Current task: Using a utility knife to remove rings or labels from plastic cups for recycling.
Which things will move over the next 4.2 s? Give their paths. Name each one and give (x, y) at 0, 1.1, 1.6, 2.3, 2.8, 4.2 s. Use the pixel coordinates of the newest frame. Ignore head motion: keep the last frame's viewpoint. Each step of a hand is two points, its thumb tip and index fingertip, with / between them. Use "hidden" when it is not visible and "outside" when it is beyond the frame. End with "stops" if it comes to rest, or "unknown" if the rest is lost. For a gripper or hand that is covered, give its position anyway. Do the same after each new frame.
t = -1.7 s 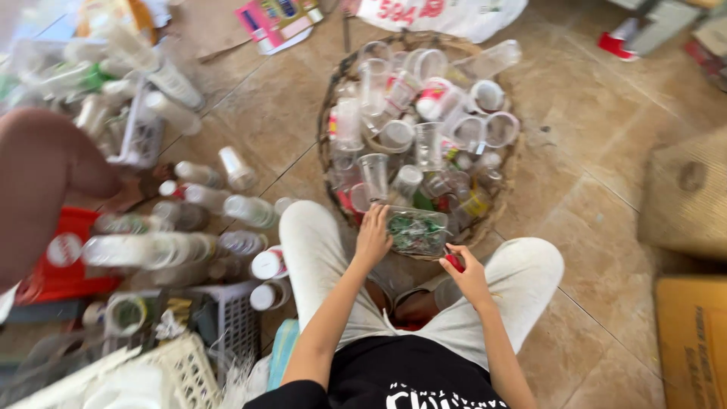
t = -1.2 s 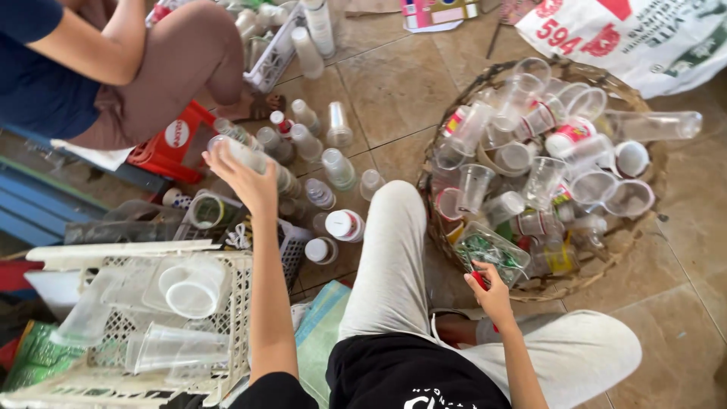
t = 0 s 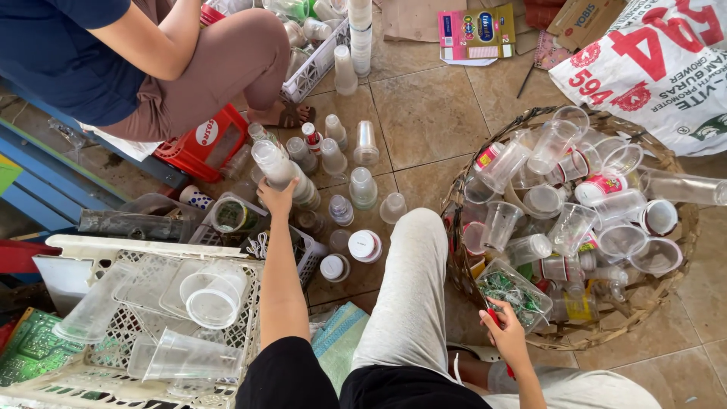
red utility knife: (495, 319) (495, 322) (491, 302) (505, 299) (501, 303) (474, 317)
stack of tall clear plastic cups: (273, 164) (260, 135) (328, 169) (433, 229) (438, 232) (345, 228)
clear plastic cup: hidden hidden hidden (458, 258) (463, 260) (441, 253)
left hand: (297, 177)/(265, 176) (283, 161)/(248, 146) (352, 194)/(335, 180) (456, 266)/(443, 235) (482, 272)/(463, 244) (348, 293)/(383, 211)
right hand: (483, 315)/(487, 300) (483, 317)/(487, 302) (477, 297)/(478, 296) (454, 295)/(497, 291) (455, 294)/(494, 298) (479, 286)/(466, 288)

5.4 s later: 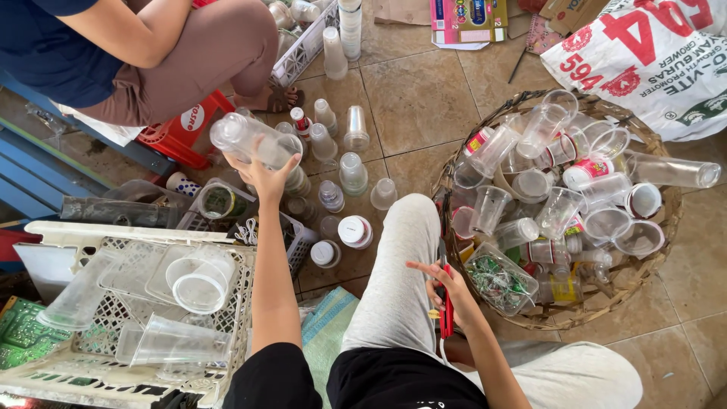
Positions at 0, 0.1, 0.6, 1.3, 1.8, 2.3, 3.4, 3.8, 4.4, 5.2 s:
red utility knife: (446, 293) (448, 293) (452, 300) (466, 300) (484, 311) (489, 310) (512, 323) (522, 320) (518, 326) (529, 335)
stack of tall clear plastic cups: (241, 137) (253, 143) (258, 153) (266, 151) stops
clear plastic cup: (276, 149) (285, 154) (291, 157) (326, 160) (390, 177) (394, 188) (389, 191) (415, 197) stops
left hand: (308, 159)/(259, 135) (311, 167)/(268, 144) (313, 181)/(276, 162) (348, 175)/(312, 149) (399, 199)/(376, 163) (386, 195)/(384, 170) (393, 190)/(385, 183) (472, 225)/(487, 221) (535, 313)/(551, 297) (554, 303)/(562, 287)
right hand: (433, 263)/(428, 270) (435, 262)/(425, 267) (441, 267)/(426, 269) (460, 266)/(440, 271) (484, 278)/(483, 293) (488, 277)/(489, 291) (510, 296)/(501, 296) (528, 285)/(515, 282) (534, 299)/(526, 291) (543, 313)/(546, 306)

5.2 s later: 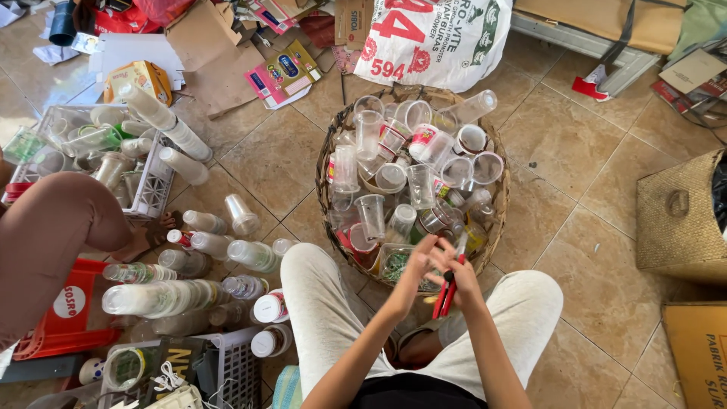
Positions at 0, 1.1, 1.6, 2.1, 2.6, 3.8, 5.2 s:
red utility knife: (449, 283) (467, 306) (539, 255) (513, 200) (507, 197) (499, 189) (485, 181)
clear ribbed plastic cup: (345, 168) (345, 168) (345, 168) (345, 168) (345, 168) (355, 148) (413, 162)
left hand: (423, 253)/(431, 233) (423, 280)/(452, 278) (437, 281)/(453, 276) (414, 207)/(412, 200) (421, 187)/(408, 179) (361, 168)/(336, 144) (421, 167)/(405, 159)
right hand: (446, 258)/(447, 251) (454, 278)/(448, 258) (529, 234)/(516, 209) (511, 175)/(508, 164) (505, 171)/(503, 163) (491, 164)/(487, 158) (455, 159)/(461, 160)

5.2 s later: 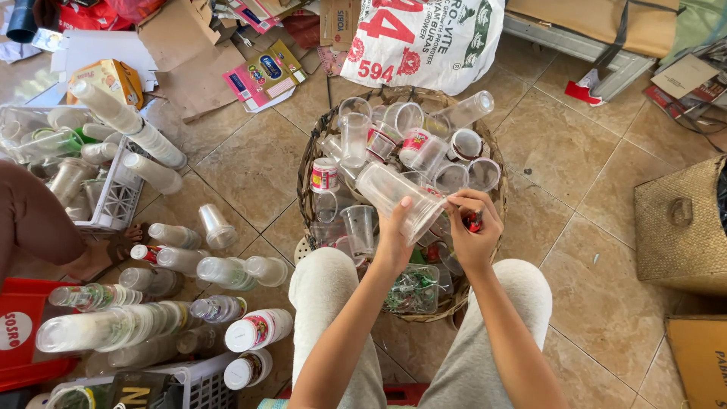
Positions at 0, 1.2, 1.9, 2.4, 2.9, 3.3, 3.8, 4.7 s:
red utility knife: (474, 222) (442, 217) (449, 219) (452, 228) (452, 231) (452, 234) stops
clear ribbed plastic cup: (395, 199) (380, 207) (377, 199) (375, 196) (372, 196) (378, 197) stops
clear plastic cup: (409, 206) (397, 214) (395, 203) (394, 199) (390, 199) (396, 201) stops
left hand: (404, 203)/(388, 190) (388, 192)/(381, 203) (402, 188)/(367, 190) (412, 196)/(354, 184) (405, 193)/(350, 186) (419, 197)/(355, 180) (425, 200)/(365, 178) (421, 202)/(366, 176)
right hand: (441, 197)/(448, 198) (413, 209)/(426, 205) (403, 238)/(431, 183) (405, 234)/(438, 181) (415, 229)/(430, 195) (425, 223)/(438, 194) (434, 223)/(432, 215) (431, 225)/(429, 221)

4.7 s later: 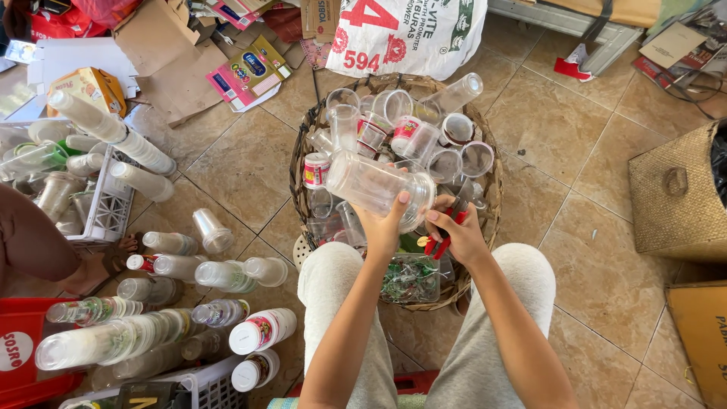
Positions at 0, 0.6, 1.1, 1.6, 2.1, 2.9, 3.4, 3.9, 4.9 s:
red utility knife: (451, 224) (449, 226) (445, 228) (462, 212) (450, 210) (445, 212) (439, 212) (448, 208) (466, 215)
clear ribbed plastic cup: (378, 187) (379, 187) (390, 185) (387, 184) (384, 187) (383, 187) (379, 187) (385, 191) (392, 197)
clear plastic cup: (395, 193) (395, 191) (402, 190) (401, 190) (398, 191) (397, 192) (393, 193) (399, 198) (407, 205)
left hand: (417, 190)/(360, 168) (409, 193)/(356, 179) (436, 203)/(386, 173) (410, 191)/(384, 175) (404, 188)/(384, 178) (400, 190)/(379, 180) (402, 187)/(374, 176) (387, 178)/(395, 178) (374, 170)/(387, 169)
right hand: (429, 213)/(427, 209) (428, 208)/(424, 204) (426, 207)/(426, 207) (422, 201)/(451, 174) (418, 197)/(433, 175) (417, 206)/(431, 191) (405, 216)/(423, 183) (408, 199)/(426, 189) (430, 212)/(444, 195)

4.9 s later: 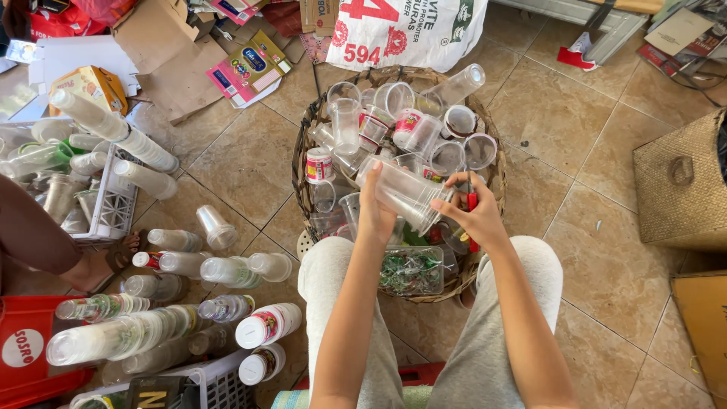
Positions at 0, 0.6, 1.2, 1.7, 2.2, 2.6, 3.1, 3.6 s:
red utility knife: (471, 207) (452, 205) (490, 198) (469, 209) (468, 211) (461, 210) (449, 212) (441, 228)
clear ribbed plastic cup: (396, 190) (379, 184) (339, 175) (366, 177) (372, 185) (366, 180) (366, 186) (354, 183)
clear plastic cup: (411, 198) (398, 189) (435, 160) (397, 184) (411, 186) (404, 187) (400, 192) (377, 190)
left hand: (377, 162)/(390, 162) (346, 164)/(362, 160) (303, 170)/(318, 152) (382, 182)/(336, 145) (402, 192)/(356, 155) (391, 184)/(335, 160) (408, 186)/(343, 169) (363, 172)/(332, 178)
right hand: (435, 204)/(449, 187) (413, 220)/(429, 165) (449, 191)/(482, 145) (445, 183)/(438, 177) (443, 193)/(436, 184) (431, 201)/(433, 195) (428, 198)/(429, 184) (402, 227)/(403, 203)

